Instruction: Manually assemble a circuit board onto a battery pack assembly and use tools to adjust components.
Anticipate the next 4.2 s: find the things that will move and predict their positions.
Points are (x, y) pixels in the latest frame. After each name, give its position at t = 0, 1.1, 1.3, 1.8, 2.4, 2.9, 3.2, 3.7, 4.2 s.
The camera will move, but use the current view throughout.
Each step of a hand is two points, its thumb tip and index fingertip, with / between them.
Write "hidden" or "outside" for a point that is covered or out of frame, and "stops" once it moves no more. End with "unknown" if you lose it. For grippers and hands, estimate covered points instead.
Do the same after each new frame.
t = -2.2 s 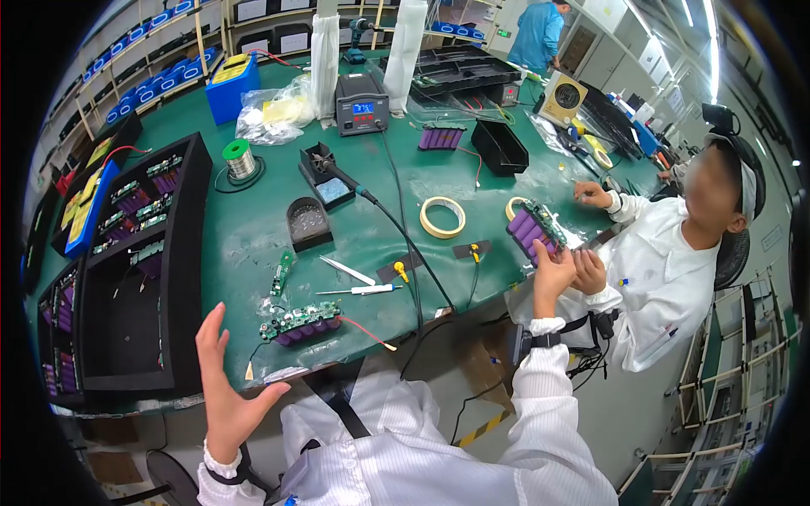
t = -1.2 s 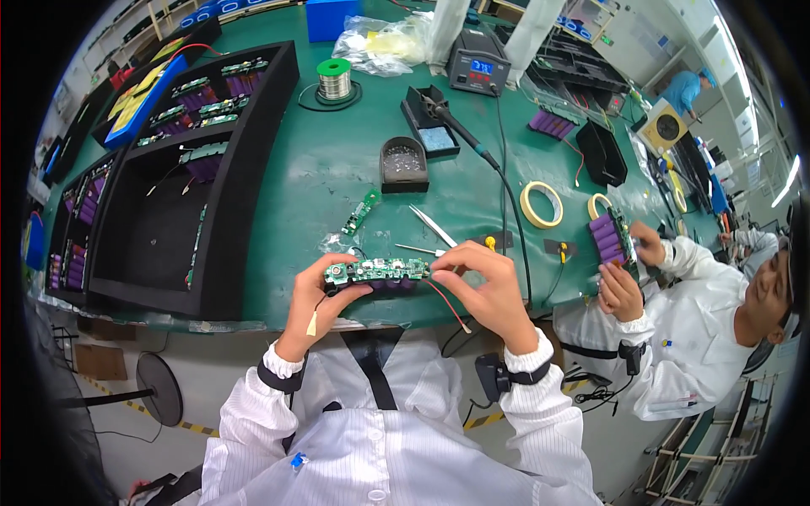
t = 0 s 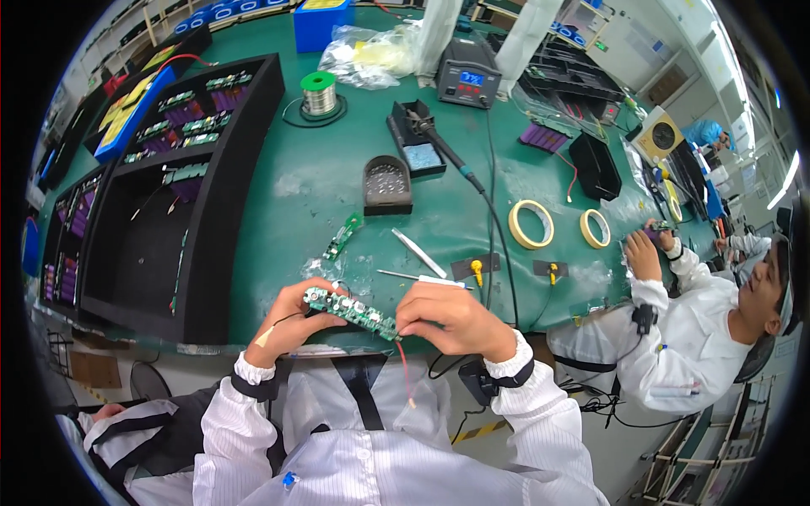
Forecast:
purple battery pack with green circuit board and loose wires: (353, 312) (347, 309) (347, 309) (347, 309) (345, 316) (336, 314) (352, 311) (344, 313) (355, 309)
left hand: (342, 323)/(342, 295) (332, 316)/(330, 292) (329, 316)/(327, 293) (326, 316)/(324, 292) (345, 320)/(334, 296) (349, 318)/(341, 293) stops
right hand: (405, 331)/(402, 322) (393, 328)/(396, 319) (390, 330)/(396, 320) (395, 331)/(395, 321) (408, 312)/(413, 304) (415, 321)/(413, 314) (417, 309)/(422, 297) (416, 309)/(422, 302) (434, 304)/(432, 299)

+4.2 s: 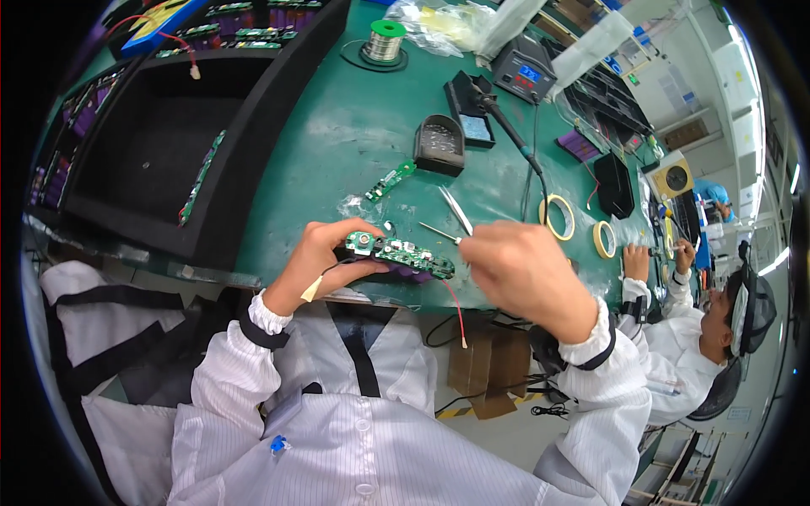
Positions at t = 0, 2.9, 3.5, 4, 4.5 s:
right hand: (477, 266)/(478, 260) (620, 196)/(620, 194) (458, 309)/(474, 300) (441, 283)/(461, 280) (448, 279)/(461, 274)

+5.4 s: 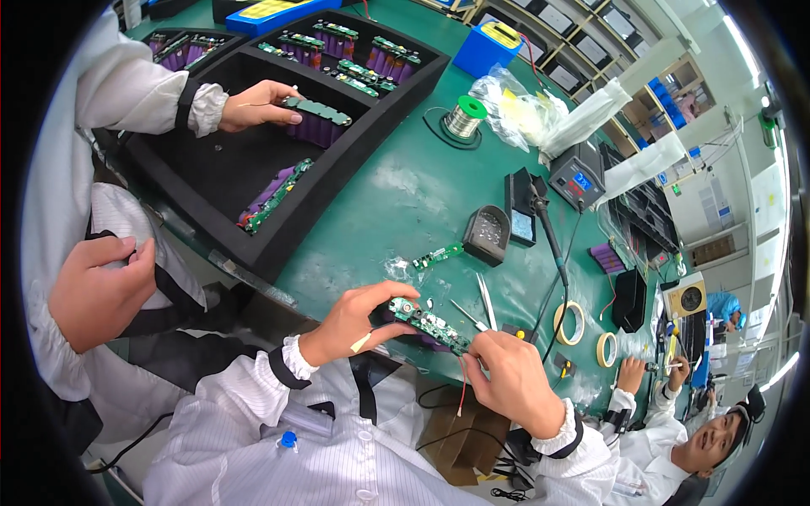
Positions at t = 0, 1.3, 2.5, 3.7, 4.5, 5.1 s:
white-handled screwdriver: (473, 320) (473, 320) (473, 320) (473, 320) (484, 285) (443, 273)
right hand: (468, 359)/(480, 358) (470, 357)/(482, 358) (480, 359)/(487, 351) (619, 293)/(616, 284) (472, 293)/(479, 270) (426, 280)/(437, 267)

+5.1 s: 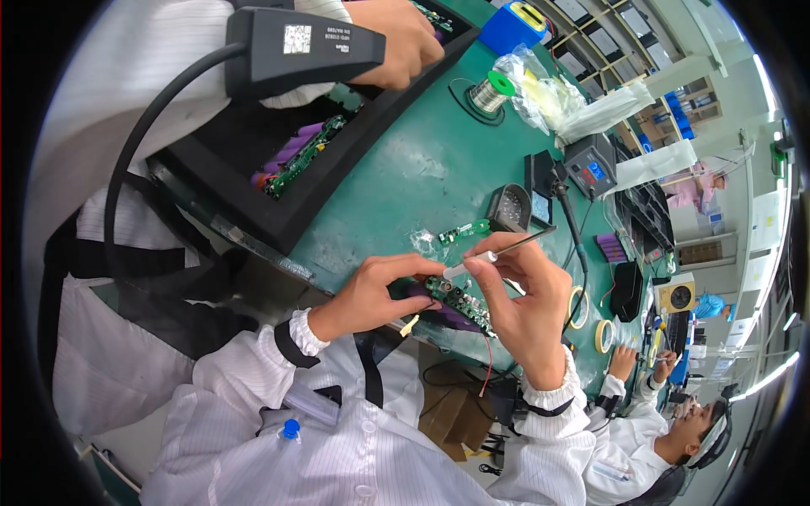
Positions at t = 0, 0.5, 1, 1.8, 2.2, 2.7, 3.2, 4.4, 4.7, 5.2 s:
white-handled screwdriver: (491, 256) (488, 265) (489, 267) (488, 272) (485, 276) (488, 273) (477, 258) (483, 268) stops
left hand: (429, 303)/(444, 269) (428, 303)/(444, 271) (426, 305)/(444, 274) (435, 308)/(449, 275) (437, 308)/(450, 277) (426, 306)/(449, 273) (449, 285)/(457, 253) (452, 279)/(465, 235) (452, 283)/(471, 234) (440, 284)/(458, 243)
right hand: (470, 261)/(480, 248) (465, 270)/(478, 255) (461, 272)/(478, 259) (473, 285)/(464, 276) (460, 293)/(467, 277) (476, 285)/(469, 261) (461, 279)/(452, 258) (466, 279)/(463, 251) stops

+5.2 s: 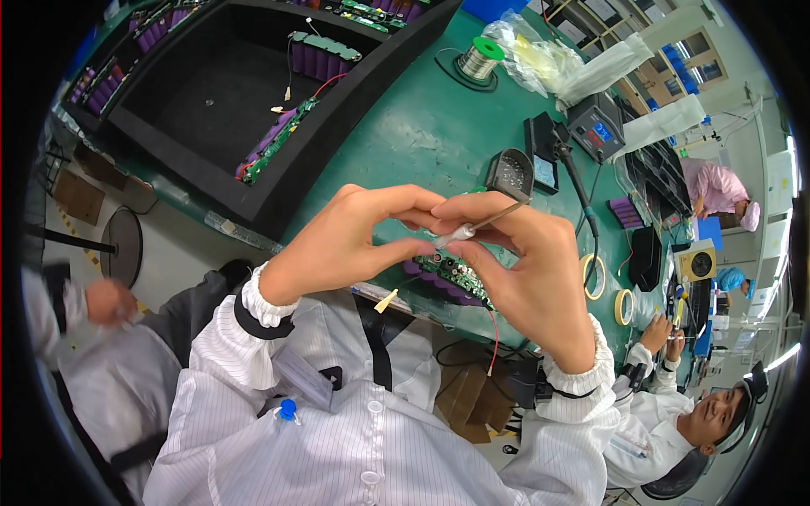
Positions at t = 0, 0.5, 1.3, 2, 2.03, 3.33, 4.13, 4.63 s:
white-handled screwdriver: (471, 229) (465, 232) (463, 236) (511, 240) (508, 241) (477, 251) (474, 255) (460, 264)
left hand: (430, 255)/(445, 210) (429, 253)/(436, 221) (415, 251)/(426, 230) (425, 252)/(438, 231) (426, 252)/(439, 231) (423, 255)/(423, 246) stops
right hand: (458, 245)/(447, 214) (454, 254)/(439, 217) (460, 244)/(450, 217) (496, 251)/(500, 221) (494, 254)/(498, 224) (462, 259)/(471, 237) (455, 260)/(471, 242) (462, 264)/(458, 249)

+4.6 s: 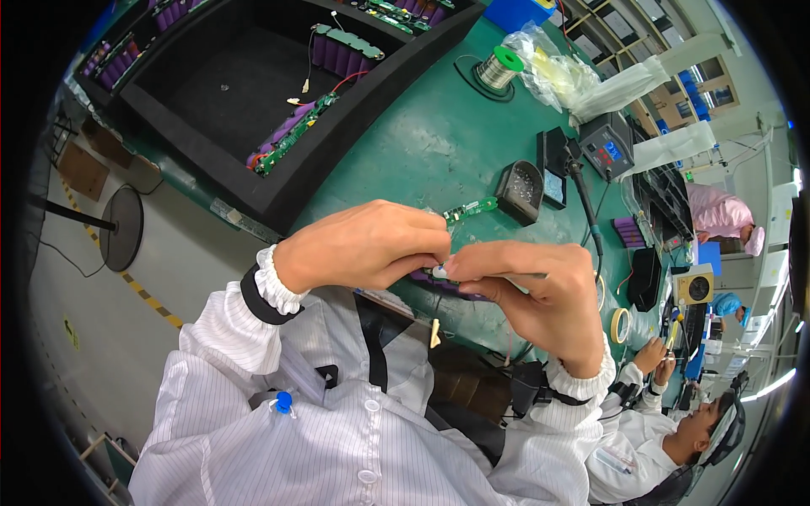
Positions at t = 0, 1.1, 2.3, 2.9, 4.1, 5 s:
purple battery pack with green circuit board and loose wires: (449, 281) (450, 278) (467, 293) (466, 297) (469, 293) (456, 292)
white-handled screwdriver: (471, 273) (485, 276) (502, 269) (503, 283) (506, 266) (493, 263)
left hand: (431, 265)/(434, 256) (434, 286)/(451, 262) (436, 288)/(452, 268) (428, 290)/(455, 271) (441, 283)/(458, 265) (456, 279)/(461, 242)
right hand: (472, 274)/(470, 259) (457, 285)/(471, 270) (457, 277)/(486, 271) (490, 297)/(460, 271) (486, 279)/(464, 261) (477, 278)/(466, 242)

